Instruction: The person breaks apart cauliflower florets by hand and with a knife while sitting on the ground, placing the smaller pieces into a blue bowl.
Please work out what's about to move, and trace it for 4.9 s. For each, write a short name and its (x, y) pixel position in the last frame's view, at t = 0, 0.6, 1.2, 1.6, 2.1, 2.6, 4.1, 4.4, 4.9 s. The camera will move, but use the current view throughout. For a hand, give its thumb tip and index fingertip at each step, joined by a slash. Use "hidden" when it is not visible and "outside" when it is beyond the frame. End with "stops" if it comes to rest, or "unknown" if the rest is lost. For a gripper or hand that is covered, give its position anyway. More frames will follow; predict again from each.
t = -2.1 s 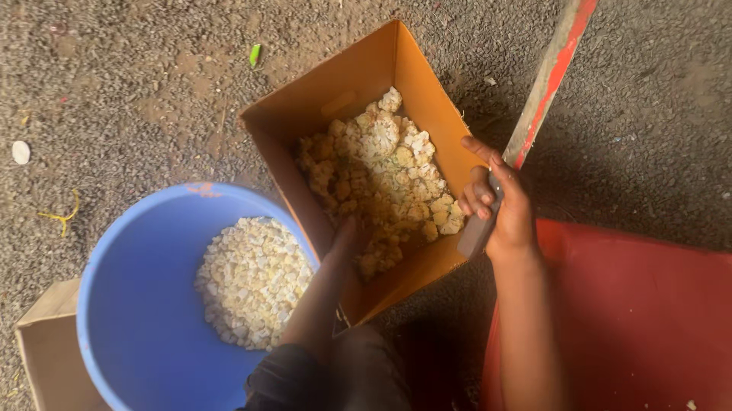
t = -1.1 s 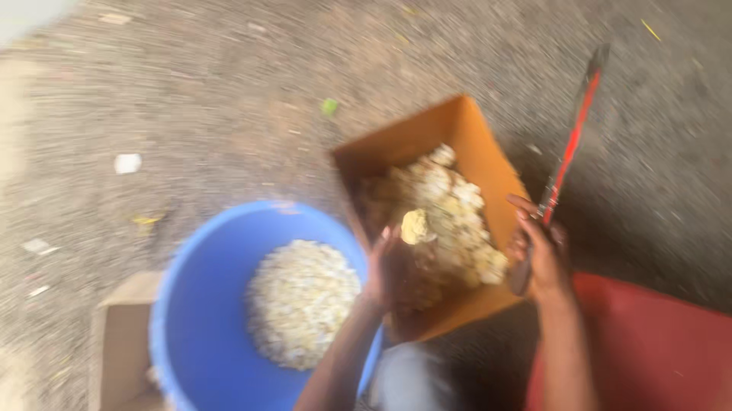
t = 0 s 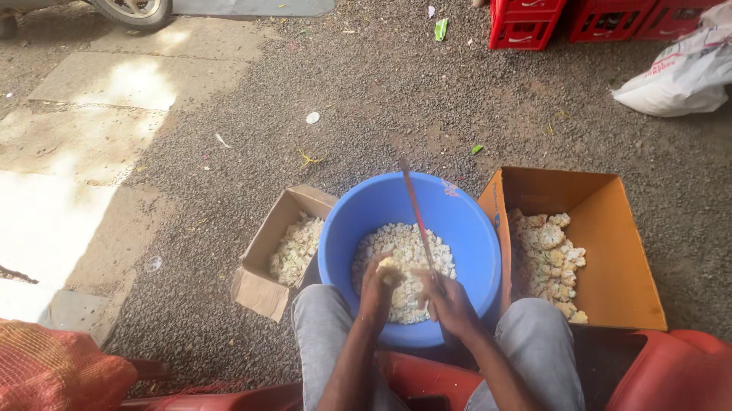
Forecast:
long knife with red-streaked blade: (420, 228) (384, 255) (382, 247) (384, 250) (396, 263) (433, 253) (409, 261) (411, 281) (399, 268)
cauliflower floret: (389, 271) (395, 272) (391, 262) (391, 264) (398, 265) (408, 260) (392, 263) (397, 265) (398, 269)
left hand: (390, 268)/(392, 253) (388, 257)/(398, 262) (405, 270)/(405, 262) (402, 268)/(407, 267) (384, 262)/(405, 261) (405, 263)/(409, 253) (386, 259)/(389, 253) (385, 252)/(400, 247) (400, 258)/(409, 253)
right hand: (424, 277)/(411, 272) (400, 299)/(407, 317) (399, 297)/(409, 317) (397, 301)/(411, 318) (397, 302)/(404, 318) (409, 266)/(412, 274) (417, 298)/(406, 307) (410, 299)/(410, 320) (407, 298)/(406, 318)

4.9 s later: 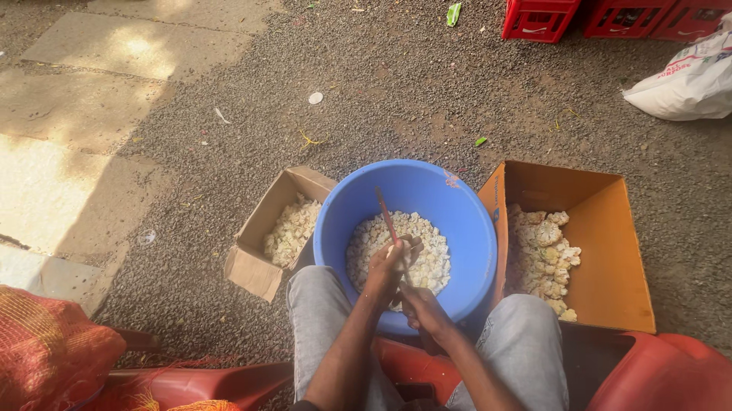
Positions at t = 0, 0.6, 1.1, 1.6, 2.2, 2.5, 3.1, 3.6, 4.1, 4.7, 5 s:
long knife with red-streaked blade: (398, 251) (417, 238) (405, 244) (400, 248) (414, 234) (415, 256) (415, 261) (425, 242) (404, 256) (392, 247) (396, 250)
left hand: (400, 241)/(409, 237) (404, 253)/(415, 239) (402, 246)/(400, 236) (406, 246)/(393, 243) (389, 239)/(401, 245) (389, 242)/(397, 228) (399, 240)/(395, 230) (390, 243)/(402, 242) (411, 249)/(417, 247) (376, 234)/(401, 243) (407, 251)/(411, 249)
right hand: (405, 282)/(402, 302) (422, 264)/(410, 288) (412, 275)/(412, 298) (406, 275)/(407, 298) (406, 274)/(401, 271) (403, 283)/(401, 277) (404, 279)/(404, 283) (417, 273)/(410, 274) (407, 280)/(406, 296) (404, 283)/(406, 301) (404, 288)/(404, 302)

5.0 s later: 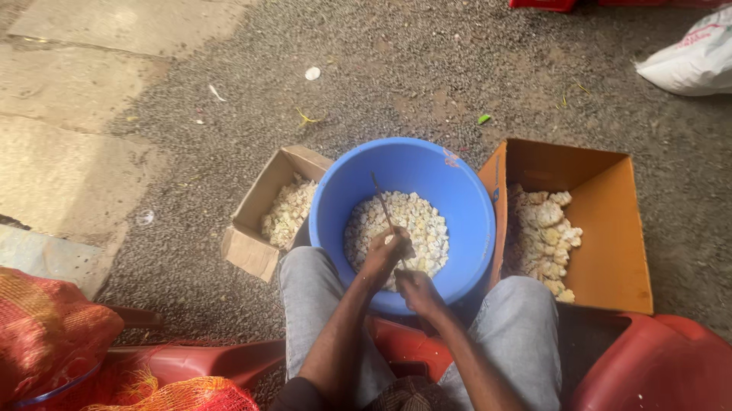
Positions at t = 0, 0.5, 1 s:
long knife with red-streaked blade: (392, 234) (401, 234) (433, 218)
left hand: (402, 236)/(407, 233) (397, 233)/(398, 217) (381, 223)/(387, 220)
right hand: (400, 272)/(400, 286) (396, 263)/(399, 276) (420, 251)/(418, 263)

